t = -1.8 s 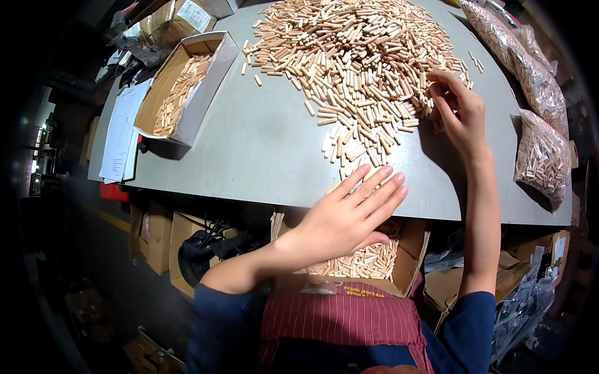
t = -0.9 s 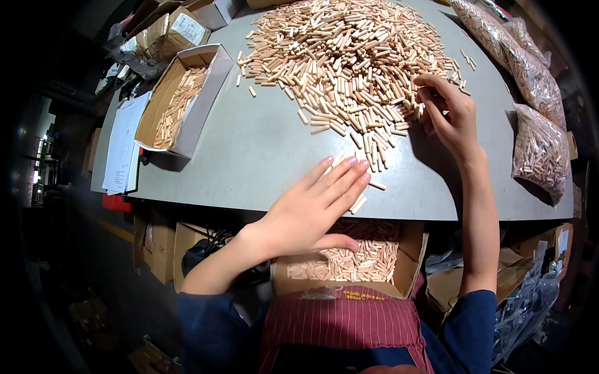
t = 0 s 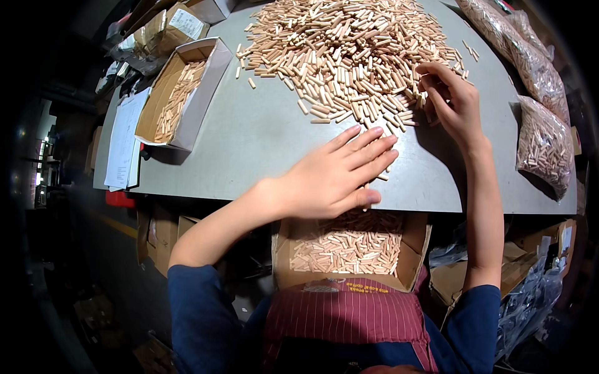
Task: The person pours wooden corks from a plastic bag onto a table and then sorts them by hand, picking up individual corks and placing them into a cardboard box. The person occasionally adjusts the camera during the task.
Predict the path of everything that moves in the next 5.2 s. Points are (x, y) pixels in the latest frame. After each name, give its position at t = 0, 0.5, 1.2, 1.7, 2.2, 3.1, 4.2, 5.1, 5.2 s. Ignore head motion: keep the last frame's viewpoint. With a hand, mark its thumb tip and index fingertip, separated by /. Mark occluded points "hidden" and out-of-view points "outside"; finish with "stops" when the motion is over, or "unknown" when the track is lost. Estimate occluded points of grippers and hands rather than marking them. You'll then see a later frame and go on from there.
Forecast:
bunch of wooden corks: (367, 180) (352, 186) hidden hidden hidden hidden hidden hidden hidden
bunch of wooden corks: hidden hidden hidden (351, 103) (344, 131) (356, 141) (363, 151) (363, 158) (363, 158)
left hand: (373, 196)/(393, 148) (309, 162)/(342, 131) (369, 229)/(399, 212) (370, 135)/(369, 85) (350, 195)/(360, 136) (343, 196)/(376, 142) (337, 189)/(348, 133) (353, 149)/(354, 137) (346, 139)/(347, 128)
right hand: (427, 81)/(420, 69) (427, 81)/(419, 69) (424, 84)/(420, 75) (431, 79)/(423, 65) (423, 86)/(420, 73) (392, 129)/(385, 119) (416, 101)/(406, 93) stops

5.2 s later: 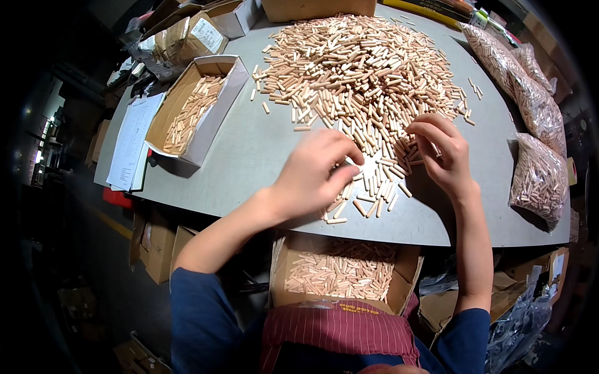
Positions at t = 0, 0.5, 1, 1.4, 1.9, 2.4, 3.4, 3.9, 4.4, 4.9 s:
left hand: (351, 173)/(353, 163) (347, 175)/(345, 172) (352, 140)/(346, 138) (339, 131)/(335, 127) (337, 124)/(332, 120) (339, 152)/(343, 144) (202, 59)/(212, 49) (299, 78)/(310, 73) (331, 145)/(335, 130) (329, 204)/(341, 194)
right hand: (422, 139)/(414, 131) (421, 141)/(413, 133) (423, 141)/(414, 133) (410, 158)/(401, 147) (380, 188)/(374, 169) (381, 167)/(382, 149) (409, 121)/(400, 104) (421, 109)/(414, 92) (413, 108)/(404, 99) (411, 113)/(404, 106)

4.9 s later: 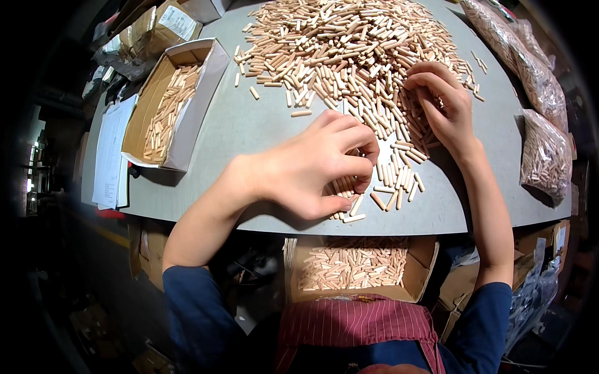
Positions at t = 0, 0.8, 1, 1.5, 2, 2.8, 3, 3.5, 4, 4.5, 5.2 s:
bunch of wooden corks: (379, 182) (379, 182) (379, 182) (379, 182) (379, 180) (366, 179) (366, 179) (365, 181) (371, 182) (376, 181) (382, 171)
left hand: (343, 199)/(355, 187) (263, 53)/(256, 45) (180, 52)/(175, 51) (336, 108)/(343, 83) (373, 207)/(382, 109) (304, 165)/(305, 131) (291, 163)/(305, 140) (314, 201)/(312, 158) (330, 178)/(342, 166) (343, 180)/(352, 175) (299, 242)/(304, 235)
right hand: (421, 89)/(413, 82) (423, 89)/(414, 82) (422, 88)/(413, 81) (425, 83)/(415, 71) (414, 76)/(416, 53) (448, 57)/(445, 47) (448, 58)/(442, 50) (446, 61)/(439, 53) (444, 68)/(438, 58) (443, 71)/(435, 60) (441, 71)/(433, 57)

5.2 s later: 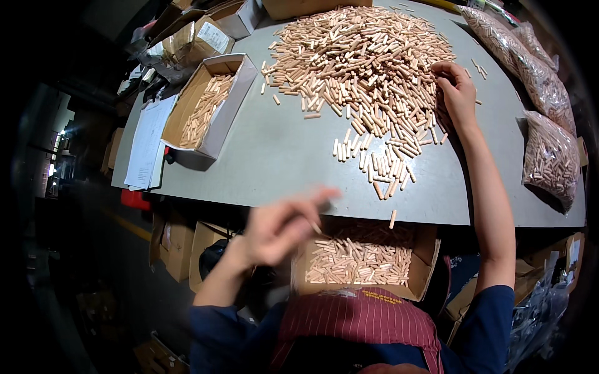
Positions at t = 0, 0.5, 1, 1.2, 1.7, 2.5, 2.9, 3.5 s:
bunch of wooden corks: (376, 164) (376, 164) (389, 184) (382, 188) (391, 183) hidden hidden hidden
bunch of wooden corks: hidden hidden hidden hidden hidden (382, 132) (394, 135) (373, 173)
left hand: (301, 218)/(306, 213) (315, 155)/(314, 118) (363, 235)/(377, 176) (324, 167)/(342, 148) (381, 206)/(395, 160) (380, 222)/(401, 177) (399, 184)/(409, 134) (364, 244)/(384, 187)

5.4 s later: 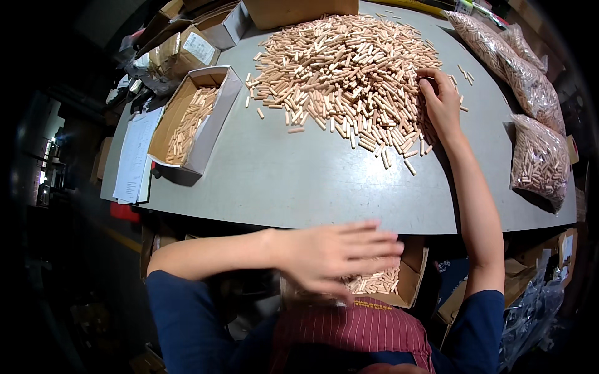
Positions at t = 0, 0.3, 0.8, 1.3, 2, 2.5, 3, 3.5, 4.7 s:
bunch of wooden corks: (379, 136) (383, 132) (376, 171) (361, 185) (362, 182) (362, 182) (361, 183) (360, 184) (367, 193)
left hand: (351, 301)/(394, 258) (402, 167)/(401, 113) (380, 217)/(392, 166) (351, 232)/(361, 170) (317, 171)/(307, 128) (305, 172)/(308, 142) (326, 193)/(334, 152) (312, 181)/(328, 149) (328, 229)/(343, 180)
right hand: (422, 80)/(420, 72) (427, 79)/(424, 72) (426, 79)/(422, 73) (425, 80)/(422, 73) (424, 81)/(421, 73) (426, 81)/(422, 74) (427, 82)/(423, 75) (426, 81)/(423, 74) (446, 79)/(441, 73)

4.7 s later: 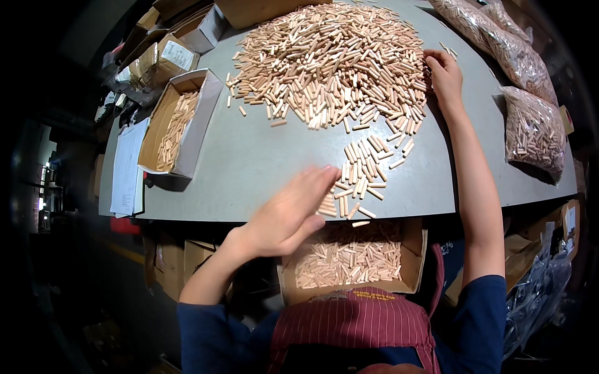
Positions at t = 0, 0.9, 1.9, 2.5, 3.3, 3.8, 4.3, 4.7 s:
bunch of wooden corks: (356, 178) (378, 167) hidden hidden hidden hidden hidden hidden
bunch of wooden corks: hidden (393, 114) (384, 112) (365, 128) (331, 146) (343, 145) (352, 152) (347, 158)
left hand: (320, 219)/(330, 167) (371, 190)/(389, 143) (427, 171)/(426, 118) (381, 188)/(388, 140) (316, 98)/(329, 86) (348, 152)/(347, 112) (353, 172)/(353, 118) (325, 117)/(344, 112)
right hand: (429, 57)/(424, 51) (424, 57)/(420, 53) (423, 58)/(420, 55) (424, 59)/(419, 56) (346, 184)/(347, 123) (323, 234)/(340, 172) (369, 191)/(378, 138) (428, 167)/(422, 138)

